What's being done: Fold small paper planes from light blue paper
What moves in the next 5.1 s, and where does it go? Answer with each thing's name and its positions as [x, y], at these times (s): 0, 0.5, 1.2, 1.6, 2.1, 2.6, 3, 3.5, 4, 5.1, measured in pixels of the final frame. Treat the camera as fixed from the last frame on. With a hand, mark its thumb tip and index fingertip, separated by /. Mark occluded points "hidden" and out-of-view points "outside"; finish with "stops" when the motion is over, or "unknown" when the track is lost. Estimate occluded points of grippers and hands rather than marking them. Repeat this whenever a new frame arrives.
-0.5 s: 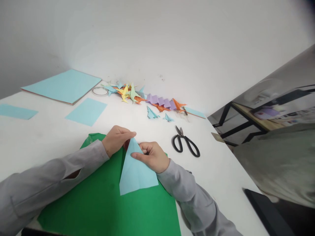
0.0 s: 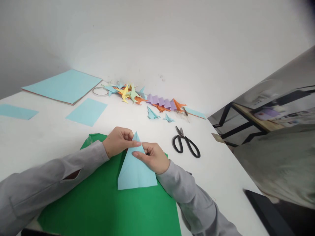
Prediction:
light blue folded paper: [137, 168] [139, 160] [143, 158] [151, 152] [139, 149] [145, 136] [143, 135] [145, 131] [143, 132] [141, 132]
left hand: [143, 144]/[130, 144] [142, 140]/[132, 145] [139, 148]/[129, 152] [134, 144]/[132, 151] [139, 141]/[136, 142] [136, 135]/[142, 130] [139, 139]/[142, 135] [141, 143]/[140, 137] [143, 139]/[139, 143] [142, 141]/[136, 140]
right hand: [132, 153]/[141, 158] [140, 142]/[140, 150] [152, 133]/[156, 142] [160, 129]/[164, 137] [146, 141]/[147, 145] [158, 143]/[149, 138] [148, 144]/[145, 139] [144, 147]/[144, 140] [143, 139]/[145, 140] [142, 139]/[148, 138]

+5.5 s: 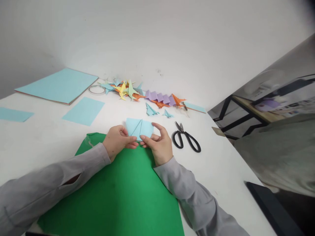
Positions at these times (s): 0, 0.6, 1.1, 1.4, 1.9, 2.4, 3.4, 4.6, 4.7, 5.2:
light blue folded paper: [139, 129] [140, 129] [140, 128] [140, 128] [140, 128] [141, 128] [143, 127] [145, 122] [144, 123] [140, 123]
left hand: [138, 138]/[129, 135] [137, 137]/[128, 131] [142, 139]/[140, 138] [141, 139]/[139, 140] [140, 136]/[140, 138] [141, 140]/[139, 145] [144, 139]/[140, 145] [142, 133]/[134, 138] [143, 134]/[135, 139] [143, 136]/[137, 141]
right hand: [141, 136]/[152, 125] [141, 136]/[151, 126] [140, 137]/[147, 130] [140, 136]/[147, 130] [141, 136]/[147, 132] [140, 136]/[146, 132] [139, 138]/[142, 144] [147, 132]/[144, 140] [146, 132]/[144, 141] [144, 134]/[148, 145]

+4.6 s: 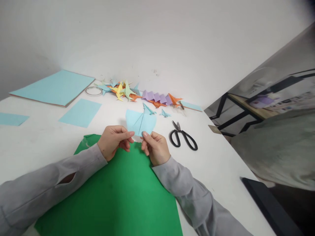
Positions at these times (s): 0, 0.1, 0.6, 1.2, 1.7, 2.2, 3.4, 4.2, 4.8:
light blue folded paper: [141, 123] [141, 123] [136, 123] [140, 127] [142, 126] [143, 128] [143, 138] [136, 135] [138, 154]
left hand: [138, 133]/[131, 139] [139, 134]/[131, 139] [140, 136]/[134, 141] [141, 140]/[137, 146] [139, 135]/[134, 142] [142, 142]/[138, 145] [138, 138]/[135, 150] [135, 134]/[133, 134] [138, 144]/[134, 148]
right hand: [143, 132]/[141, 140] [143, 132]/[141, 141] [140, 134]/[144, 145] [139, 135]/[140, 150] [142, 133]/[143, 149] [139, 136]/[146, 151] [146, 132]/[151, 137] [136, 142]/[142, 152] [137, 143]/[138, 144]

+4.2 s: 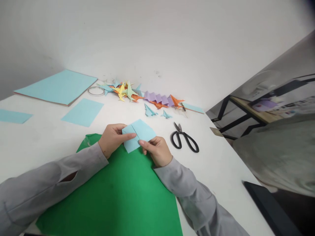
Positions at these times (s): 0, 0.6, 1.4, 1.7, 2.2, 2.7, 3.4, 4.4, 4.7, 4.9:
light blue folded paper: [138, 135] [139, 155] [140, 163] [142, 162] [142, 159] [141, 157] [132, 160] [127, 163] [128, 159] [131, 159]
left hand: [137, 135]/[135, 134] [139, 145]/[135, 148] [138, 150]/[134, 156] [138, 149]/[135, 154] [138, 146]/[135, 149] [137, 146]/[136, 149] [137, 147]/[135, 151] [134, 146]/[132, 151] [134, 143]/[131, 148] [137, 144]/[131, 149]
right hand: [138, 142]/[144, 152] [139, 144]/[140, 144] [140, 150]/[141, 149] [142, 147]/[144, 147] [142, 146]/[145, 146] [142, 145]/[144, 146] [137, 146]/[139, 149] [141, 149]/[142, 151] [142, 142]/[142, 145] [138, 143]/[142, 151]

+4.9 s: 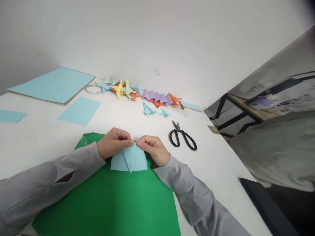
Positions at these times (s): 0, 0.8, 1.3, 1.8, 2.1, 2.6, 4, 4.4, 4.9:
light blue folded paper: [129, 158] [136, 143] [137, 145] [138, 139] [135, 132] [133, 133] [134, 138] [133, 138] [134, 126]
left hand: [135, 143]/[129, 148] [138, 152]/[137, 139] [137, 154]/[138, 139] [138, 142]/[135, 132] [132, 130]/[129, 118] [132, 135]/[131, 129] [133, 133]/[130, 133] [133, 131]/[131, 130] [134, 129]/[130, 131]
right hand: [136, 142]/[140, 150] [141, 136]/[141, 140] [132, 148]/[138, 147] [142, 134]/[140, 142] [143, 133]/[143, 132] [137, 140]/[139, 130] [142, 134]/[142, 136] [144, 136]/[140, 132] [143, 138]/[140, 130]

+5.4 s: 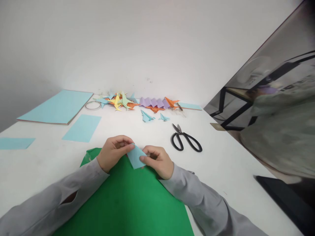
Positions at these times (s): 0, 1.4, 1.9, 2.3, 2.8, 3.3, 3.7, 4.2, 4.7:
light blue folded paper: [137, 157] [141, 153] [141, 157] [143, 168] [143, 165] [145, 155] [145, 155] [145, 155] [139, 146]
left hand: [136, 146]/[134, 144] [136, 146]/[135, 148] [138, 150]/[136, 149] [143, 162]/[136, 163] [144, 164]/[132, 167] [145, 162]/[136, 168] [145, 157]/[138, 161] [144, 157]/[135, 167] [138, 149]/[131, 160]
right hand: [139, 156]/[142, 160] [140, 149]/[141, 152] [138, 152]/[139, 155] [137, 156]/[141, 162] [139, 151]/[142, 160] [146, 141]/[147, 150] [145, 142]/[146, 151] [145, 142]/[146, 151] [142, 146]/[145, 153]

